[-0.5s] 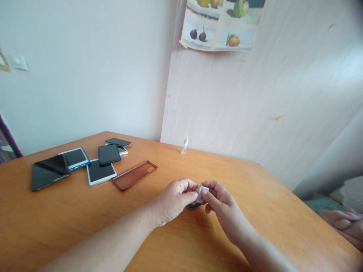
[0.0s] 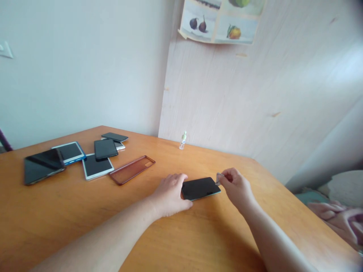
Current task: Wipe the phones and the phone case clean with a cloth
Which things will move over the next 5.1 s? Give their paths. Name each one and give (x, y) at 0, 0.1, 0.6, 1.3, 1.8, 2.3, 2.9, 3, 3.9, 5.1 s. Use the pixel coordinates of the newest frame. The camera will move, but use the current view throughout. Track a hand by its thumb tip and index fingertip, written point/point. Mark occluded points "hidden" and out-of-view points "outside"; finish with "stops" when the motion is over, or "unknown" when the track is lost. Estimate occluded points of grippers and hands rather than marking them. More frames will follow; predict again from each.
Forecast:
small grey-white cleaning cloth: (218, 179) (218, 181) (190, 196) (190, 191) (190, 192) (193, 188) (196, 183) (206, 179) (188, 194) (208, 187)
left hand: (189, 203)/(188, 181) (188, 202)/(188, 182) (192, 201)/(188, 180) (191, 204)/(190, 182) (193, 206)/(192, 181) (195, 208)/(188, 168) (194, 208)/(189, 170) (194, 208)/(189, 171) (192, 204)/(190, 175) (193, 205)/(190, 179)
right hand: (219, 174)/(220, 178) (219, 178)/(221, 182) (196, 200)/(187, 196) (196, 193)/(191, 192) (194, 194)/(189, 193) (190, 191)/(184, 189) (200, 185)/(197, 186) (207, 179)/(206, 182) (194, 196)/(190, 196) (210, 189)/(212, 192)

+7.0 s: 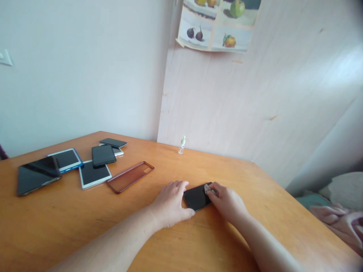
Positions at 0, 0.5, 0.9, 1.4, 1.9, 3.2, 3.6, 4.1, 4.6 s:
small grey-white cleaning cloth: (207, 189) (209, 184) (212, 182) (223, 187) (206, 193) (204, 189) (204, 188) (203, 194) (205, 192)
black smartphone: (200, 196) (201, 196) (202, 196) (198, 190) (197, 186) (202, 172) stops
translucent reddish-brown phone case: (131, 177) (131, 177) (131, 177) (131, 177) (131, 177) (179, 202) (196, 205) stops
left hand: (191, 212)/(190, 187) (191, 212)/(190, 187) (191, 212)/(190, 187) (191, 207)/(186, 185) (189, 200)/(191, 181) (177, 183)/(172, 176) (196, 227)/(192, 185) (189, 240)/(186, 199) (193, 241)/(188, 197)
right hand: (209, 192)/(209, 194) (211, 186)/(210, 187) (212, 183)/(212, 186) (223, 186)/(226, 193) (207, 193)/(207, 200) (207, 191)/(207, 193) (208, 192)/(207, 193) (208, 192)/(209, 195) (206, 191)/(210, 196)

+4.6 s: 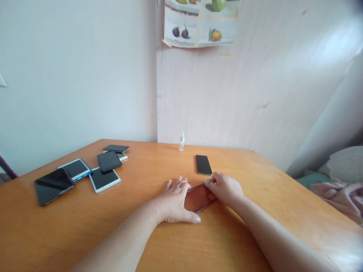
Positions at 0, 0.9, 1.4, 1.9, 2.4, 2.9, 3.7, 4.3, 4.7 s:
small grey-white cleaning cloth: (208, 183) (188, 201) (197, 200) (203, 191) (199, 191) (199, 191) (202, 207) (179, 214) (193, 206)
translucent reddish-brown phone case: (200, 196) (197, 196) (196, 195) (196, 198) (194, 202) (194, 205) (190, 237) (192, 235) (184, 242)
left hand: (201, 225)/(192, 189) (202, 223)/(193, 187) (202, 222)/(193, 188) (203, 224)/(192, 185) (198, 204)/(188, 176) (194, 219)/(181, 182) (188, 250)/(174, 199) stops
right hand: (209, 182)/(213, 186) (194, 202)/(194, 206) (205, 206)/(205, 210) (210, 190)/(210, 192) (206, 192)/(205, 194) (206, 191)/(206, 194) (203, 213)/(202, 208) (182, 215)/(184, 217) (197, 206)/(199, 209)

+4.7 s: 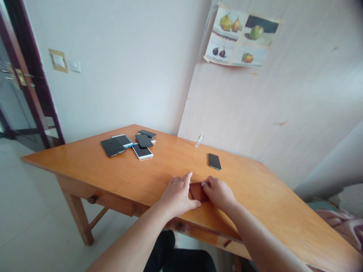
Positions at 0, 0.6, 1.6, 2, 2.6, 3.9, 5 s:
small grey-white cleaning cloth: (204, 184) (202, 188) (219, 189) (200, 191) (208, 182) (193, 187) (209, 185)
left hand: (199, 205)/(192, 174) (199, 203)/(194, 176) (200, 204)/(195, 178) stops
right hand: (206, 184)/(208, 188) (205, 191)/(207, 194) (220, 189)/(227, 193) (203, 194)/(207, 199) (208, 182)/(210, 187) (196, 190)/(194, 191) (213, 186)/(208, 186)

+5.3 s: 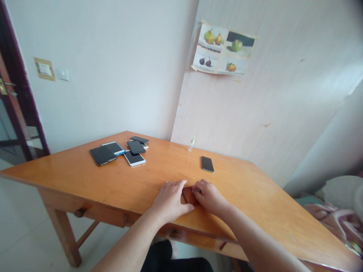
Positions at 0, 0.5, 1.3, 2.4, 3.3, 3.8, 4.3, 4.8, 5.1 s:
small grey-white cleaning cloth: (195, 190) (199, 188) (206, 186) (216, 195) (222, 224) outside outside (219, 245) (199, 263)
translucent reddish-brown phone case: (192, 196) (198, 194) (196, 195) (197, 189) (213, 191) (200, 232) (190, 245) (200, 255) (195, 257)
left hand: (192, 208)/(188, 184) (192, 208)/(189, 187) (192, 208)/(189, 186) (187, 202)/(190, 183) (202, 223)/(196, 195) (185, 200)/(211, 203) (178, 198)/(205, 205) (191, 207)/(219, 215) (187, 211)/(215, 215)
right hand: (198, 192)/(195, 193) (194, 195)/(189, 194) (207, 190)/(203, 189) (215, 191)/(214, 188) (219, 201)/(213, 202) (211, 226)/(209, 231) (211, 237)/(209, 230) (211, 246)/(205, 241) (202, 257)/(191, 251)

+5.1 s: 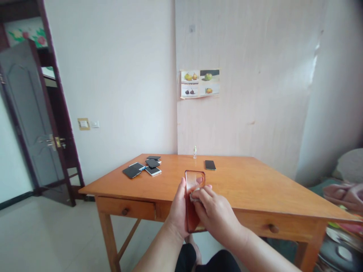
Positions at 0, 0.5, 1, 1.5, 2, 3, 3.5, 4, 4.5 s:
small grey-white cleaning cloth: (194, 196) (190, 203) (194, 218) (208, 206) (219, 188) (219, 173) (204, 174) (202, 175) (207, 172)
translucent reddish-brown phone case: (195, 201) (195, 205) (189, 201) (189, 194) (202, 195) (201, 176) stops
left hand: (187, 180)/(204, 181) (187, 182)/(203, 184) (179, 179)/(194, 180) (173, 177)/(184, 173) (186, 186)/(186, 180) (195, 173)/(191, 168) (198, 181)/(194, 169) stops
right hand: (199, 201)/(193, 200) (195, 205)/(191, 205) (198, 220)/(196, 223) (202, 206)/(203, 213) (217, 192)/(217, 194) (220, 171)/(219, 171) (204, 170)/(203, 167) (204, 179)/(204, 179) (209, 172)/(212, 175)

